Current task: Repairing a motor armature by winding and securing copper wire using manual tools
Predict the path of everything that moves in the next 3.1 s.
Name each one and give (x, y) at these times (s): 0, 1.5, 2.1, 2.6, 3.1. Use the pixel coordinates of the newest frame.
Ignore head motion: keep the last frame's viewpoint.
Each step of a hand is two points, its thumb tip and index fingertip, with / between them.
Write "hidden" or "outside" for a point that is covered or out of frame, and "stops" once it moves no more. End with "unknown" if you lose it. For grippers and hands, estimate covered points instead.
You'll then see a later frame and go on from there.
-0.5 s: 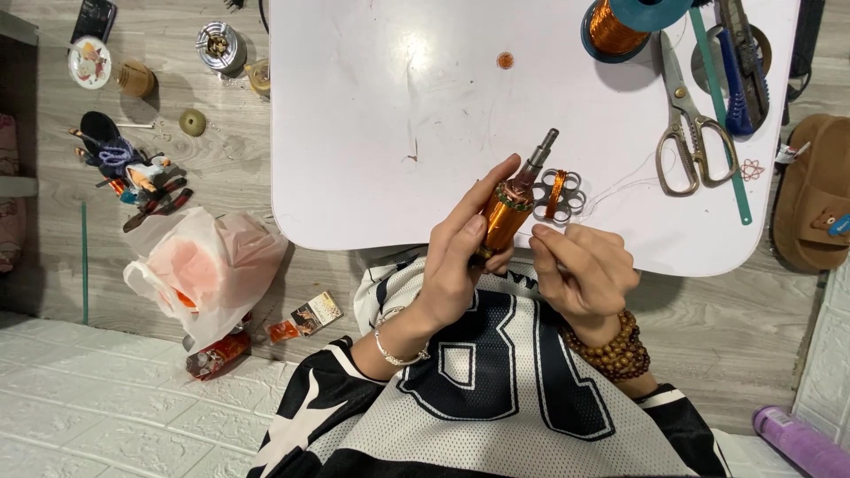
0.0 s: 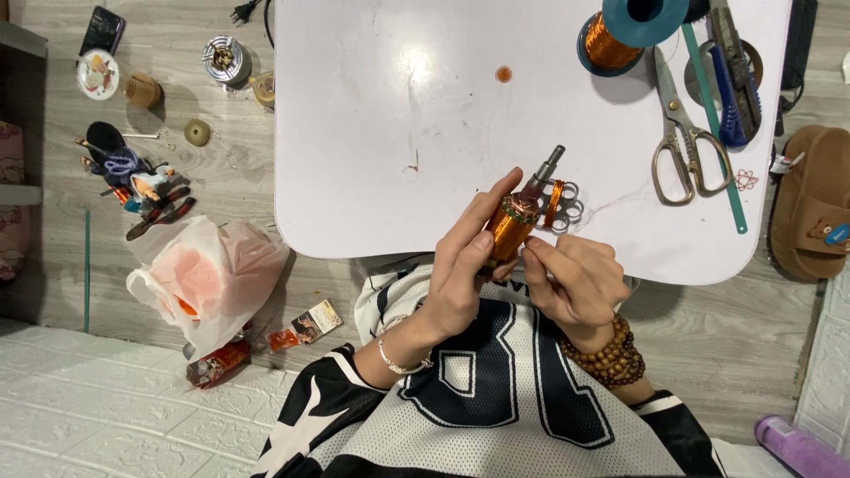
thin copper wire strand: (527, 240) (534, 236) (536, 236) (543, 237) (549, 230)
left hand: (487, 233)/(514, 175) (474, 226)/(516, 181) (518, 246)/(514, 178) (490, 245)/(505, 172) (501, 248)/(513, 188)
right hand: (525, 241)/(529, 238) (531, 240)/(534, 238) (531, 240)/(534, 237) (538, 240)/(542, 240) (557, 234)/(555, 229)

